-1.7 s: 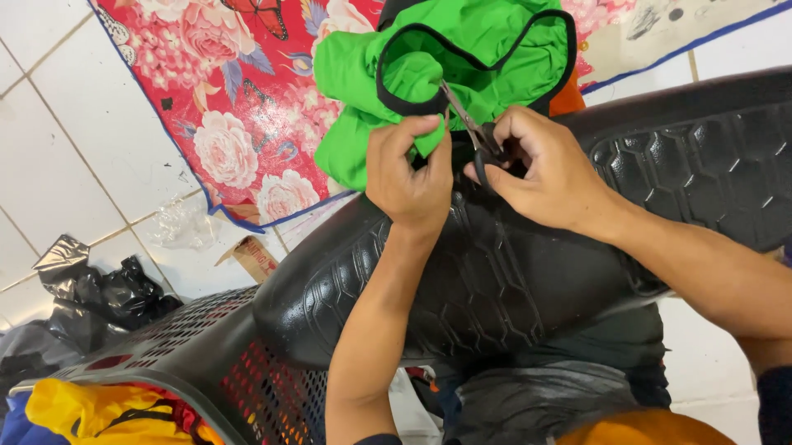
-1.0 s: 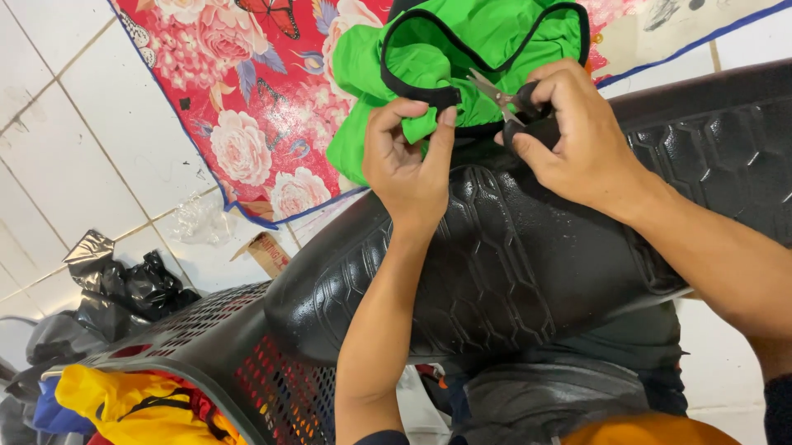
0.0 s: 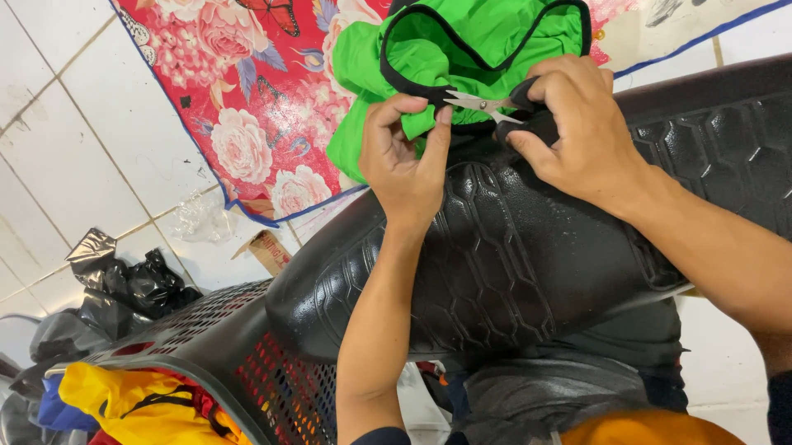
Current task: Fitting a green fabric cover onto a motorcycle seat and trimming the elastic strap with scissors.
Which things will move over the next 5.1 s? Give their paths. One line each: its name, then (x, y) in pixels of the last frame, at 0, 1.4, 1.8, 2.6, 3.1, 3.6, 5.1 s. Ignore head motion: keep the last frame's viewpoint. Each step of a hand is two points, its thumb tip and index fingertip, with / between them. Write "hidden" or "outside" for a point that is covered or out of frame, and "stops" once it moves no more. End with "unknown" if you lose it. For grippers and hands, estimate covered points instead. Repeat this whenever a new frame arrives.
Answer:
green fabric seat cover with black elastic: (453, 67) (453, 70) (469, 65) (475, 71) (469, 74) (460, 76) (459, 73)
black-handled scissors: (497, 108) (496, 96) (505, 92) (501, 106) (506, 103) (506, 100) (513, 127)
left hand: (446, 115)/(419, 105) (440, 118)/(421, 104) (444, 119)/(424, 107) (444, 126)/(414, 102) (445, 129)/(427, 109) (447, 131)/(431, 108) (435, 138)/(383, 79)
right hand: (515, 137)/(531, 103) (526, 100)/(537, 81) (530, 103)/(544, 80) (523, 124)/(541, 92) (531, 117)/(548, 89) (537, 102)/(550, 88) (523, 165)/(557, 112)

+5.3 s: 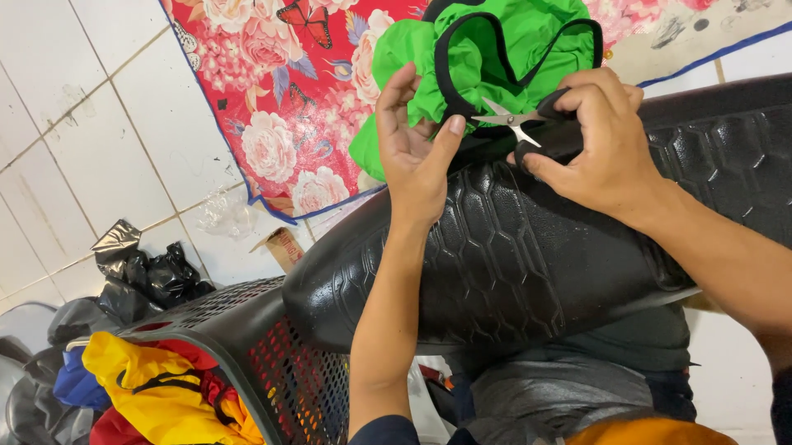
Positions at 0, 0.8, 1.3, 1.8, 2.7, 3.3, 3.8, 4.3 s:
black-handled scissors: (520, 121) (528, 116) (531, 118) (534, 116) (536, 124) (530, 111) stops
left hand: (460, 125)/(411, 71) (481, 125)/(431, 69) (488, 125)/(438, 69) (488, 125)/(441, 74) (485, 124)/(436, 70) stops
right hand: (529, 159)/(557, 109) (537, 139)/(568, 104) (537, 143)/(562, 115) (546, 133)/(567, 118) (524, 144)/(564, 104) (529, 132)/(565, 95) (540, 124)/(569, 98) (538, 133)/(562, 101)

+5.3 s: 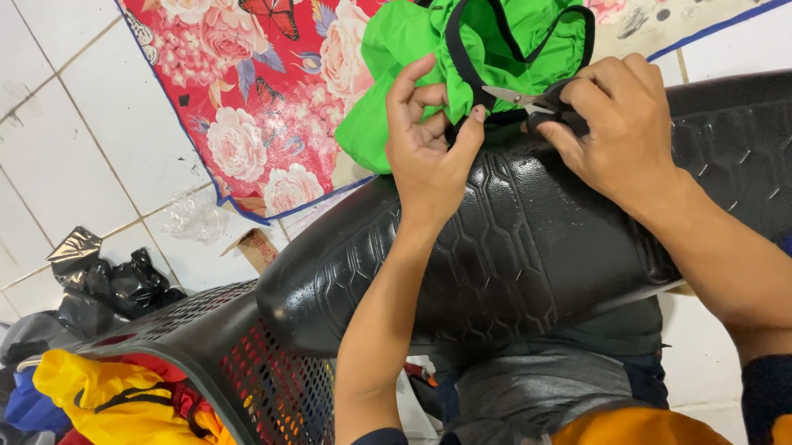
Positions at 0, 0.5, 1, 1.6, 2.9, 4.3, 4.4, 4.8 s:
green fabric seat cover with black elastic: (460, 64) (460, 61) (457, 62) (455, 65) (442, 73) (466, 60) (468, 60) (462, 64)
black-handled scissors: (532, 103) (538, 99) (537, 95) (533, 94) (468, 227) stops
left hand: (476, 118)/(427, 63) (472, 118)/(418, 62) (476, 119)/(420, 59) (472, 119)/(426, 60) (455, 126)/(446, 85) (387, 122)/(367, 90) (382, 123)/(363, 86) (348, 120)/(319, 83)
right hand: (541, 123)/(564, 107) (548, 124)/(568, 96) (551, 111)/(578, 88) (558, 107)/(572, 89) (537, 95)/(577, 36) (613, 49)/(600, 26) (618, 42)/(606, 24) (618, 39)/(617, 24)

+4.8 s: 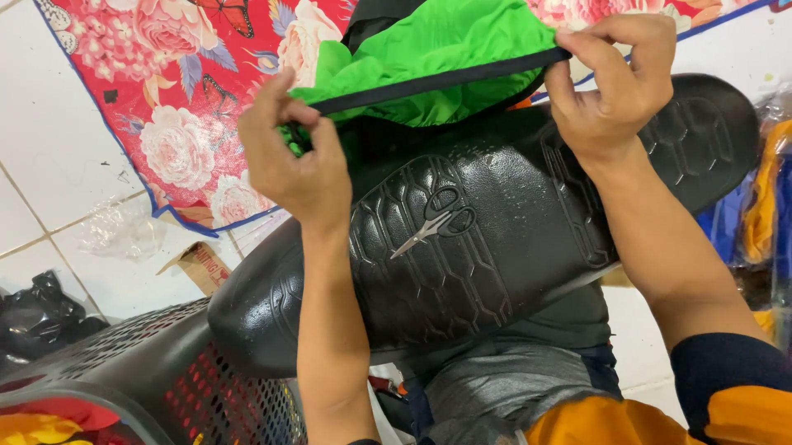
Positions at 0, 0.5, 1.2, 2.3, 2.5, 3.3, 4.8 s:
green fabric seat cover with black elastic: (427, 64) (369, 74) (371, 94) (429, 57) (424, 62) (418, 83) (433, 80)
left hand: (309, 118)/(283, 76) (445, 118)/(429, 71) (462, 141)/(459, 134) (322, 110)/(306, 112) (278, 116)/(264, 112) (307, 102)/(262, 65) (379, 206)/(337, 201)
right hand: (560, 51)/(563, 35) (497, 95)/(503, 91) (503, 140)/(494, 126) (579, 16)/(605, 2) (584, 28)/(619, 23) (555, 84)/(563, 68) outside

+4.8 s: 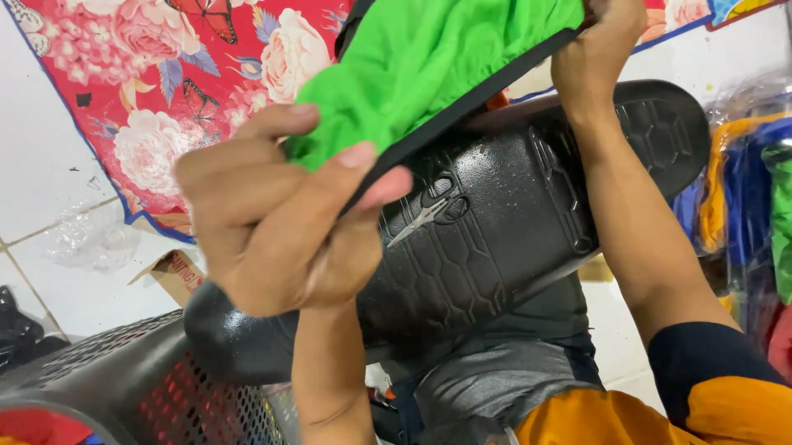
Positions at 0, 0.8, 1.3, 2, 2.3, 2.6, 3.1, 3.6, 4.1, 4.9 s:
green fabric seat cover with black elastic: (433, 68) (386, 67) (389, 71) (429, 69) (426, 71) (422, 73) (437, 65) (417, 61) (424, 59) (416, 64)
black-handled scissors: (431, 213) (431, 213) (431, 213) (431, 213) (431, 213) (431, 213) (431, 213) (431, 213) (420, 222) (484, 78)
left hand: (409, 163)/(370, 155) (212, 63)/(219, 67) (209, 69)/(219, 81) (347, 73)/(354, 43) (380, 76)/(384, 57) (385, 119)/(387, 110) (398, 104)/(401, 97) (414, 113)/(408, 97) (412, 109)/(407, 93) (399, 90)/(400, 70)
right hand: (546, 9)/(560, 1) (540, 62)/(552, 37) (533, 68)/(556, 95) (544, 71)/(558, 97) (545, 71)/(564, 97) (556, 55)/(560, 86) (594, 5)/(562, 15) (476, 161)/(472, 133) (443, 216)/(434, 200) (495, 88)/(516, 69)

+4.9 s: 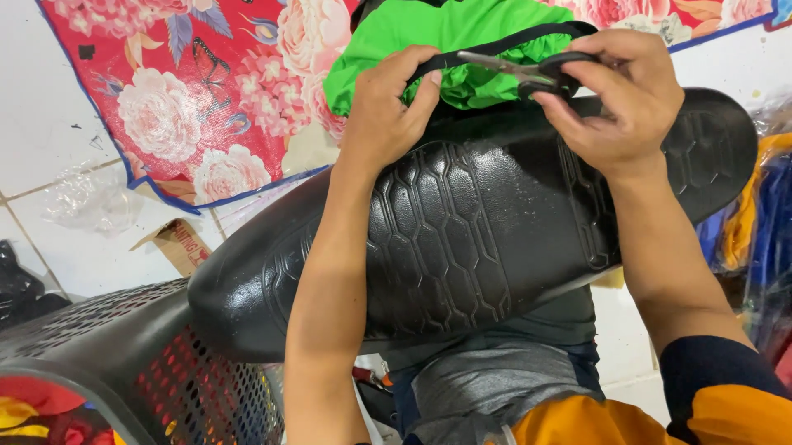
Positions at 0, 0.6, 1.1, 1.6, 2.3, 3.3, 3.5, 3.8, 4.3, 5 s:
black-handled scissors: (525, 72) (511, 79) (494, 88) (491, 91) (490, 97) (491, 93) (492, 92) (494, 90) (489, 110) (490, 100)
left hand: (434, 79)/(437, 58) (426, 77)/(424, 60) (432, 85)/(428, 79) (433, 92)/(421, 96) (433, 97)/(420, 99) (434, 104)/(423, 105) (434, 104)/(421, 108) (434, 104)/(420, 110) (439, 108)/(429, 109) (436, 113)/(424, 112)
right hand: (536, 83)/(563, 66) (510, 108)/(540, 76) (497, 117)/(531, 76) (501, 122)/(528, 80) (512, 127)/(522, 89) (514, 109)/(531, 80) (516, 101)/(533, 76) (518, 99)/(535, 73) (514, 133)/(514, 105) (513, 117)/(527, 85)

